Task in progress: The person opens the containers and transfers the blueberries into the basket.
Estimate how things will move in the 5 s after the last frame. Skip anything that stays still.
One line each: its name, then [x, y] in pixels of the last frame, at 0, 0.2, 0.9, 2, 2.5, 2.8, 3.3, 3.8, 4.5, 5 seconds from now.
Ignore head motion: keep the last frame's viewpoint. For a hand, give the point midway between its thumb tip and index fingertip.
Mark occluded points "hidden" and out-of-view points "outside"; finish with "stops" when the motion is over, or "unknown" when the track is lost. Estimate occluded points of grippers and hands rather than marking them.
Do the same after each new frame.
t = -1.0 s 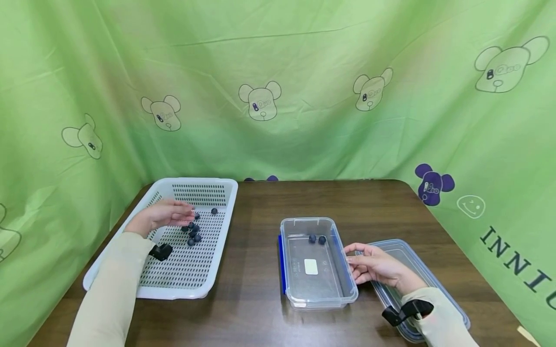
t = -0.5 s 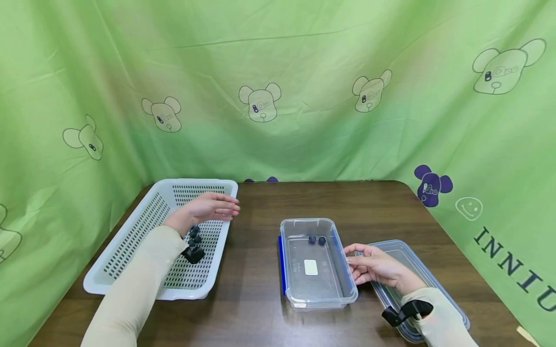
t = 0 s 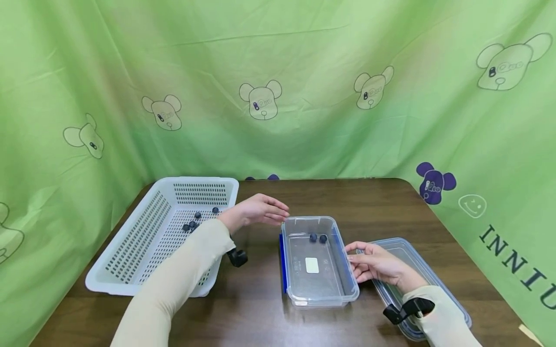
blueberry: [323, 238] [323, 238] [323, 238] [328, 246] [328, 228] [323, 226] [283, 213] [244, 199] [197, 196] [186, 213]
left hand: [299, 212] [314, 220] [337, 238] [344, 248] [342, 230] [336, 226] [297, 215] [258, 200] [212, 198] [202, 216]

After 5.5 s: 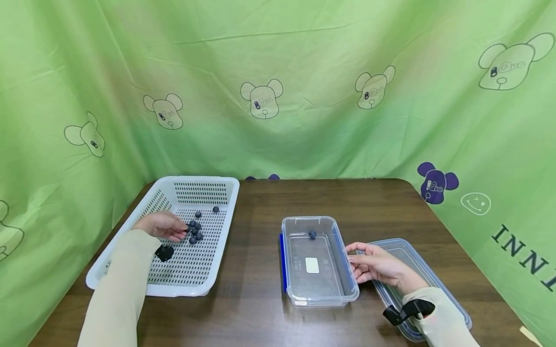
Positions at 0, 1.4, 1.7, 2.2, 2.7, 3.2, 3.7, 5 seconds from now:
blueberry: [312, 234] [312, 234] [312, 234] [312, 234] [320, 237] [327, 240] hidden [315, 220]
left hand: [202, 230] [255, 197] [287, 205] [321, 224] unknown

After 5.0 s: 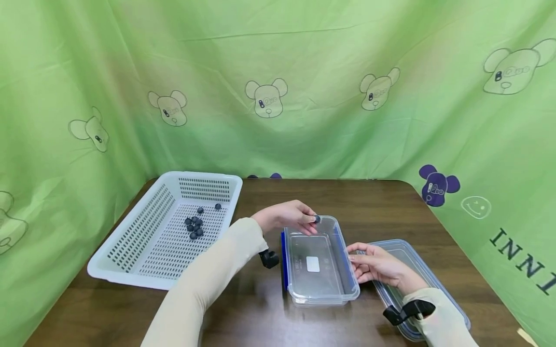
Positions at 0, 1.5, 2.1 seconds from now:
blueberry: [317, 219] [193, 198] [188, 228]
left hand: [332, 222] [209, 202] [201, 228]

